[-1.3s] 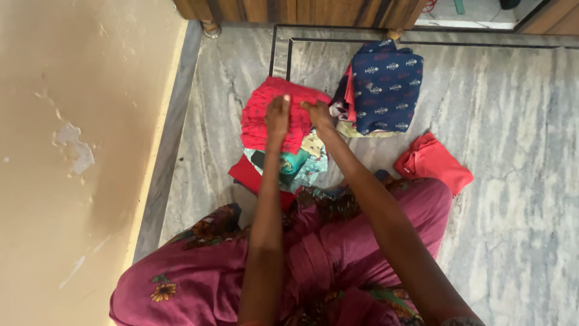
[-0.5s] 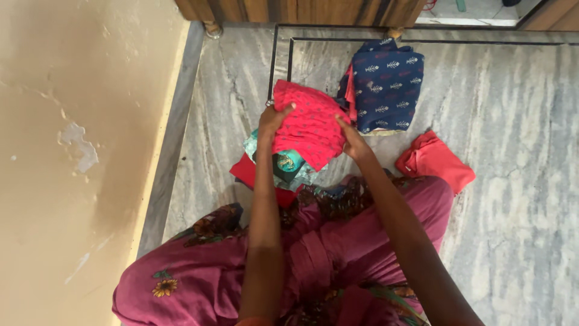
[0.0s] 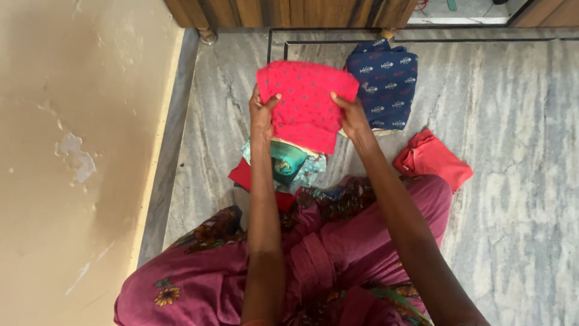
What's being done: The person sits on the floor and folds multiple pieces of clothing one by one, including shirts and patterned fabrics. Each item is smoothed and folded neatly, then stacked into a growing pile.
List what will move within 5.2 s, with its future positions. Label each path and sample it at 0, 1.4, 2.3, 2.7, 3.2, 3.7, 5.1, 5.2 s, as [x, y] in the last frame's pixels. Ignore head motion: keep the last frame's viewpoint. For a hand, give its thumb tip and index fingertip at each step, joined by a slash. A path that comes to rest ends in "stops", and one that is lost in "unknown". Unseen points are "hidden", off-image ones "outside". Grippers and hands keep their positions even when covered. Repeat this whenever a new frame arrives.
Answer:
red polka-dot garment: [304, 102] [312, 110] [348, 97] [398, 30] [398, 97] [400, 104] [396, 99] [396, 94]
left hand: [281, 96]/[271, 78] [290, 119]/[281, 84] [318, 86]/[313, 74] [377, 81]/[367, 58] [400, 150]/[414, 135] [365, 74]/[347, 69] [420, 101]/[428, 91] [420, 101]/[430, 91]
right hand: [333, 95]/[333, 84] [337, 125]/[338, 115] [385, 94]/[385, 80] [446, 39]/[462, 24] [429, 136]/[427, 127] [435, 134]/[430, 122] [439, 137]/[430, 121] [427, 139]/[414, 126]

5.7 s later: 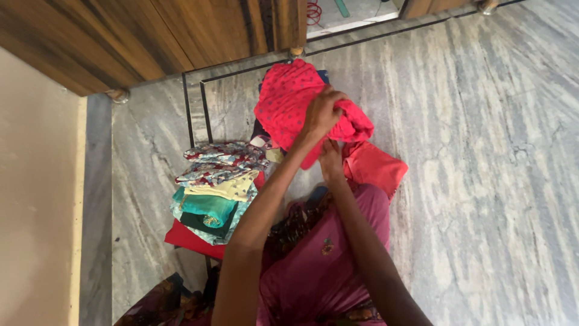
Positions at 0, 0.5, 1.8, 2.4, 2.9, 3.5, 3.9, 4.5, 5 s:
red polka-dot garment: [299, 109] [303, 113] [300, 92] [295, 101] [289, 91] [289, 106] stops
maroon and blue floral garment: [222, 163] [222, 163] [222, 163] [222, 163] [222, 163] [222, 163] [222, 163] [213, 173] [222, 169]
left hand: [338, 109]/[345, 101] [324, 161]/[338, 146] [281, 97]/[282, 93] [274, 103]/[259, 96] [292, 87]/[280, 73] [290, 97]/[276, 82] [223, 136]/[208, 125] [205, 163]/[172, 163] [229, 166]/[226, 153]
right hand: [327, 136]/[326, 134] [321, 135]/[319, 129] [357, 106]/[334, 103] [319, 106]/[331, 99] [288, 95]/[289, 76] [284, 99]/[286, 79] [256, 128]/[260, 108] [229, 188]/[228, 174] [237, 182]/[246, 162]

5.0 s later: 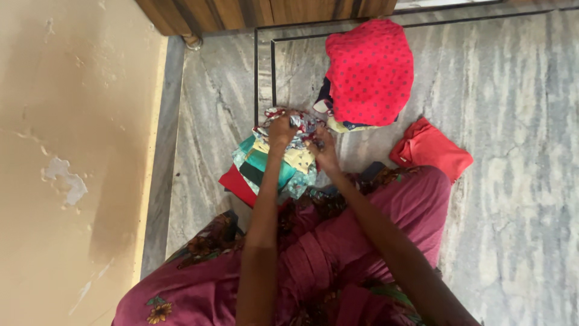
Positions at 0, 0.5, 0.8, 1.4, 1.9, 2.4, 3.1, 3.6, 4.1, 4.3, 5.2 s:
maroon and blue floral garment: [295, 127] [288, 127] [285, 121] [261, 113] [263, 163] [274, 161] [271, 162] [269, 161] [282, 143] [293, 148] [374, 44]
left hand: [296, 126]/[296, 114] [271, 117]/[253, 103] [261, 127]/[255, 120] [229, 104]/[238, 101] [237, 129]/[232, 129] [265, 132]/[259, 110] [264, 143]/[251, 126] [254, 146]/[253, 127] [260, 138]/[249, 107] [277, 147]/[272, 126] [355, 57]/[337, 32]
right hand: [303, 143]/[314, 125] [304, 120]/[309, 114] [292, 120]/[295, 107] [288, 127]/[276, 112] [276, 178]/[275, 160] [294, 149]/[300, 143] [282, 151]/[288, 135] [282, 164]/[286, 138] [299, 136]/[294, 127] [304, 131]/[296, 128] [385, 41]/[411, 16]

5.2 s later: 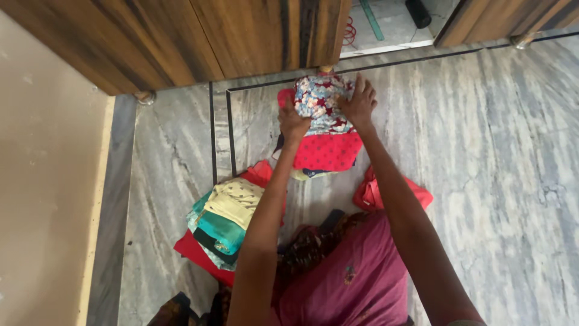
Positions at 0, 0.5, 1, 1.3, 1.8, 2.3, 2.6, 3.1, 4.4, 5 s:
maroon and blue floral garment: [324, 105] [325, 111] [322, 121] stops
pale yellow printed cloth: [235, 200] [235, 200] [235, 200] [235, 200] [225, 184] [226, 184] [223, 190] [214, 203] [232, 209] [210, 187]
bundle of folded teal and green clothes: [217, 235] [217, 235] [217, 235] [217, 235] [244, 206] [250, 202] [258, 205] [258, 205] [258, 205] [240, 188]
plain red folded cloth: [199, 256] [199, 256] [199, 256] [199, 256] [258, 236] [247, 249] [248, 262] stops
red and purple garment with gold trim: [260, 175] [260, 175] [260, 175] [260, 175] [229, 153] [225, 155] [223, 160] stops
left hand: [310, 114]/[289, 91] [325, 121]/[314, 103] [294, 144]/[283, 126] [223, 196]/[206, 196] [224, 197]/[230, 199] [233, 179]/[211, 167] [254, 180]/[243, 165] [231, 177]/[227, 166] [276, 218]/[258, 173] [230, 193]/[217, 170]
right hand: [338, 96]/[359, 73] [312, 151]/[315, 127] [302, 156]/[308, 135] [277, 206]/[281, 206] [263, 164]/[272, 153] [284, 197]/[294, 180] [287, 203]/[294, 183] [286, 204]/[295, 184] [285, 213]/[293, 185] [282, 210]/[284, 198]

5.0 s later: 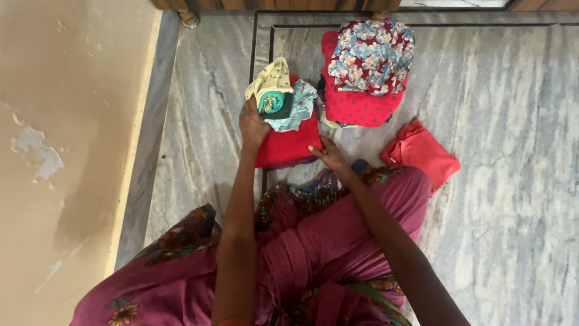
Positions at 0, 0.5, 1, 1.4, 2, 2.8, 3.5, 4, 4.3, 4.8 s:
pale yellow printed cloth: [270, 80] [267, 87] [216, 116] hidden hidden hidden hidden hidden hidden hidden
bundle of folded teal and green clothes: [280, 107] [279, 116] [228, 99] [242, 95] [239, 103] stops
plain red folded cloth: [288, 145] [288, 147] [243, 93] [245, 131] [259, 127] stops
red and purple garment with gold trim: [294, 164] [294, 164] [294, 164] [286, 114] [296, 121] [327, 117] [298, 126] [300, 139] [307, 144] [327, 99]
left hand: [263, 119]/[255, 92] [266, 132]/[255, 104] [250, 121]/[253, 113] [263, 132]/[262, 122] [239, 103]/[238, 99] [356, 126]/[339, 110] [304, 122]/[295, 108] [233, 93]/[247, 82] [266, 116]/[286, 116] [280, 82]/[300, 84]
right hand: [308, 146]/[311, 137] [290, 137]/[304, 117] [245, 122]/[243, 100] [254, 136]/[253, 116] [305, 131]/[318, 119] [367, 131]/[343, 120] [325, 133]/[316, 132] [333, 142]/[319, 135] [340, 139]/[326, 132] [367, 103]/[356, 96]

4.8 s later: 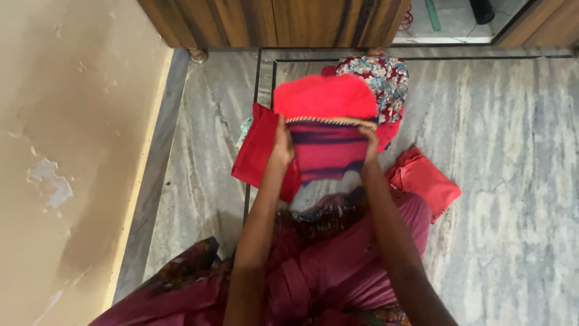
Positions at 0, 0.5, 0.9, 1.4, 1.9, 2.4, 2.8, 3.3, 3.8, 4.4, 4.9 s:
plain red folded cloth: [261, 152] [261, 152] [261, 152] [261, 152] [261, 152] [261, 152] [261, 152] [261, 152] [276, 156] [280, 154] [291, 158]
red and purple garment with gold trim: [326, 125] [381, 58] [375, 81] [371, 79] [364, 81] stops
left hand: [281, 111]/[300, 112] [333, 37]/[352, 42] [351, 67]/[339, 53] [346, 67]/[331, 49] [377, 74]/[365, 53] [372, 78]/[361, 59] [359, 101]/[346, 77] [303, 168]/[296, 148] [268, 149]/[246, 135] [278, 150]/[272, 138] [343, 185]/[345, 178]
right hand: [363, 128]/[353, 122] [416, 66]/[406, 60] [399, 83]/[404, 77] [406, 86]/[409, 97] [369, 80]/[386, 59] [365, 79]/[383, 60] [372, 116]/[391, 101] [367, 143]/[393, 136] [342, 171]/[351, 156] [313, 186]/[314, 176] [307, 192]/[305, 176]

